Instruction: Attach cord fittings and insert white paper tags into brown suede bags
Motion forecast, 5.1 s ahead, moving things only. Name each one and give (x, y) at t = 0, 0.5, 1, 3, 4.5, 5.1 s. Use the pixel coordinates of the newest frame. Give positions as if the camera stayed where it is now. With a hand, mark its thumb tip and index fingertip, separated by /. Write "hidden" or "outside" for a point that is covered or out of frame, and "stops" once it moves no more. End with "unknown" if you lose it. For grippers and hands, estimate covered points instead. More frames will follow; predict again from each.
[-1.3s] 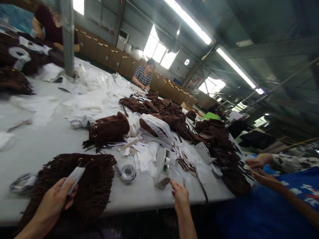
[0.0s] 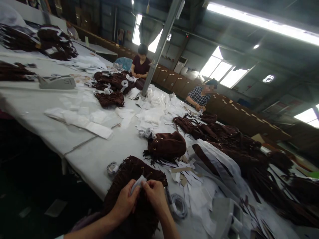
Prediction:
white paper tag: (138, 184) (136, 183) (138, 186) (131, 188) (139, 185) (138, 186)
left hand: (141, 185)/(140, 189) (136, 181)/(137, 183) (138, 182)/(137, 186) (134, 198)/(131, 192) (140, 191)/(138, 191) (139, 191)/(137, 191)
right hand: (143, 180)/(144, 191) (141, 181)/(139, 187) (146, 187)/(143, 175) outside (140, 187)/(139, 196) (139, 186)/(138, 193)

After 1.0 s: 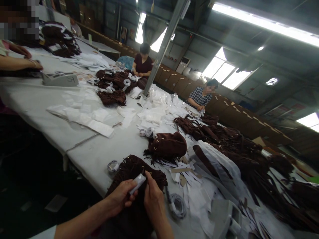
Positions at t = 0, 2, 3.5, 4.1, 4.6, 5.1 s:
left hand: (139, 180)/(137, 184) (134, 196)/(131, 190) (140, 189)/(138, 189) (139, 189)/(137, 189) (138, 180)/(135, 186) (139, 184)/(138, 190)
right hand: (146, 185)/(143, 174) outside (140, 185)/(139, 194) (139, 184)/(138, 191) (142, 188)/(140, 191) (141, 186)/(136, 192)

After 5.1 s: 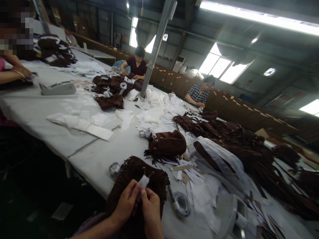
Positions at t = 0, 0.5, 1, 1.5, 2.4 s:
brown suede fringed bag: (138, 189) (138, 189) (143, 190) (140, 191) (134, 201)
left hand: (140, 184)/(139, 190) (141, 184)/(137, 191) (140, 183)/(135, 189) (141, 166)/(142, 160) (143, 181)/(149, 181)
right hand: (141, 186)/(137, 192) (142, 186)/(138, 190) (158, 188)/(152, 189) (184, 203)/(183, 217) (158, 185)/(151, 182)

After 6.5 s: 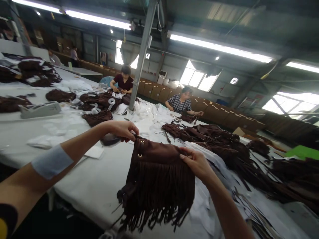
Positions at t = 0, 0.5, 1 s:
brown suede fringed bag: (159, 179) (127, 218) (124, 225)
left hand: (136, 141)/(136, 142) (155, 142)/(155, 138) (95, 199)/(94, 200)
right hand: (181, 154)/(178, 149) (158, 231)/(153, 226) unknown

